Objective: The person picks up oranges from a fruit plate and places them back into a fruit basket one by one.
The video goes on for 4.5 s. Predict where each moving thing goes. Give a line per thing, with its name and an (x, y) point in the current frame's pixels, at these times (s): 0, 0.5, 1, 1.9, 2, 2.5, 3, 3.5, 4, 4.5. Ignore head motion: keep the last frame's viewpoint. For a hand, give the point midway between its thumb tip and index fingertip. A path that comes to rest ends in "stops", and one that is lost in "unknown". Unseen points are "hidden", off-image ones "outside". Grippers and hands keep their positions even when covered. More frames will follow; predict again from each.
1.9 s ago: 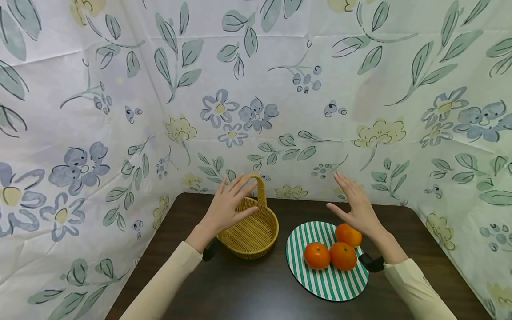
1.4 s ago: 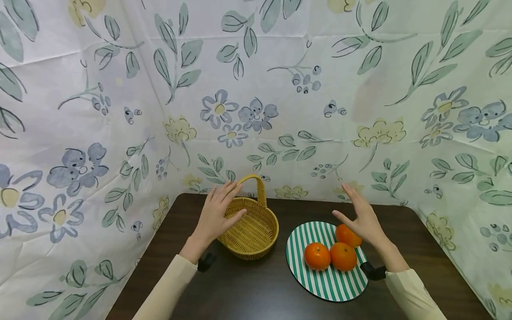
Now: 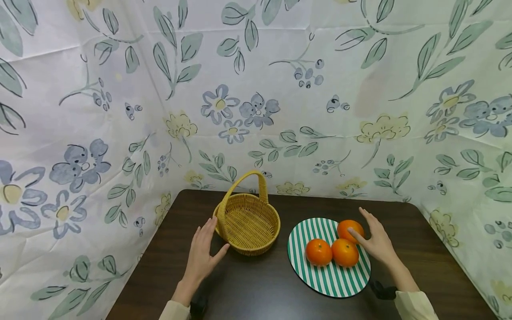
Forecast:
orange: (350, 232) (350, 232) (350, 232) (350, 231) (350, 231) (348, 227) (343, 219) (337, 214) (330, 210) (320, 207)
right hand: (356, 220) (355, 225) (354, 228) (354, 229) (354, 229) (352, 224) (347, 217) (341, 212) (333, 209) (322, 205)

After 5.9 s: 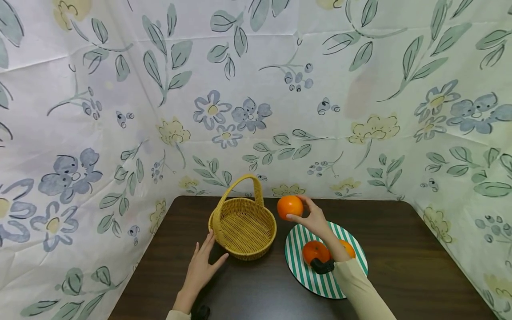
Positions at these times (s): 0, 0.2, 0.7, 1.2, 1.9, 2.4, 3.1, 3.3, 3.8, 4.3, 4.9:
orange: (290, 208) (287, 208) (281, 207) (276, 206) (266, 210) (258, 212) (254, 217) (253, 217) (253, 217) (252, 219) (252, 221)
right hand: (292, 206) (288, 206) (283, 205) (277, 205) (266, 208) (258, 212) (253, 216) stops

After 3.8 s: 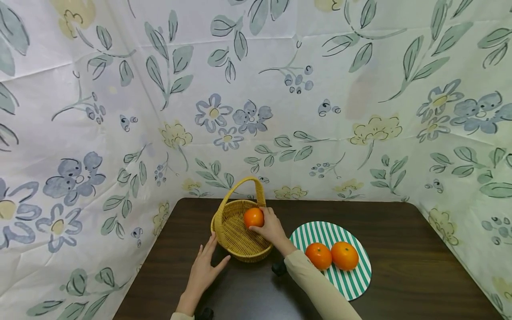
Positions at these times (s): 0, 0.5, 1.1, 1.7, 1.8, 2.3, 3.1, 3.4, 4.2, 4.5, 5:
right hand: (254, 218) (253, 221) (252, 217) (259, 213) (261, 212) (271, 213) (285, 218) (291, 220) (302, 230) (308, 234) (311, 244)

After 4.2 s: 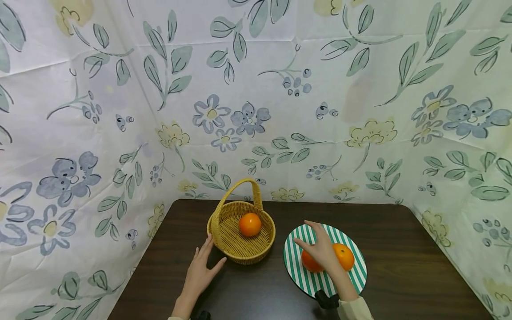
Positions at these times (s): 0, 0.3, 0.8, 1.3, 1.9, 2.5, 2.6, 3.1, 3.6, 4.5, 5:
orange: (314, 259) (314, 259) (314, 259) (314, 259) (314, 258) (311, 253) (309, 251) (302, 244) (292, 236) (276, 229) (263, 230)
right hand: (299, 232) (305, 236) (308, 245) (308, 251) (309, 257) (305, 250) (304, 249) (297, 241) (288, 234) (271, 226) (258, 227)

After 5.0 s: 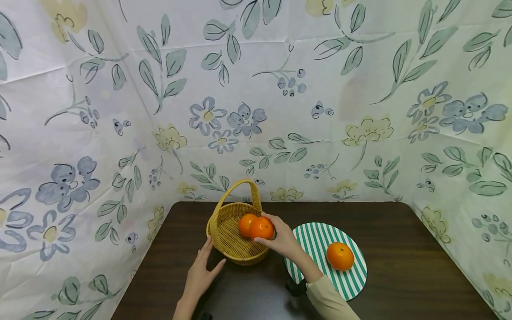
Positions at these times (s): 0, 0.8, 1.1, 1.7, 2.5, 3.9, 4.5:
orange: (262, 230) (249, 233) (246, 234) (240, 236) (233, 240) stops
right hand: (256, 228) (244, 231) (242, 233) (235, 236) (229, 239) (246, 235) (269, 229)

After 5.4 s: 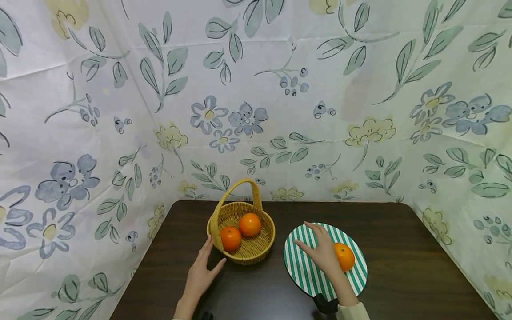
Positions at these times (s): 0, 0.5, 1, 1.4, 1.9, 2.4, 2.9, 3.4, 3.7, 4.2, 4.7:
orange: (342, 257) (342, 257) (342, 257) (342, 257) (340, 257) (340, 257) (336, 254) (320, 245) (309, 239) (292, 232) (279, 229)
right hand: (300, 233) (316, 239) (330, 246) (336, 249) (341, 253) (341, 255) (336, 252) (320, 244) (308, 238) (291, 231) (278, 228)

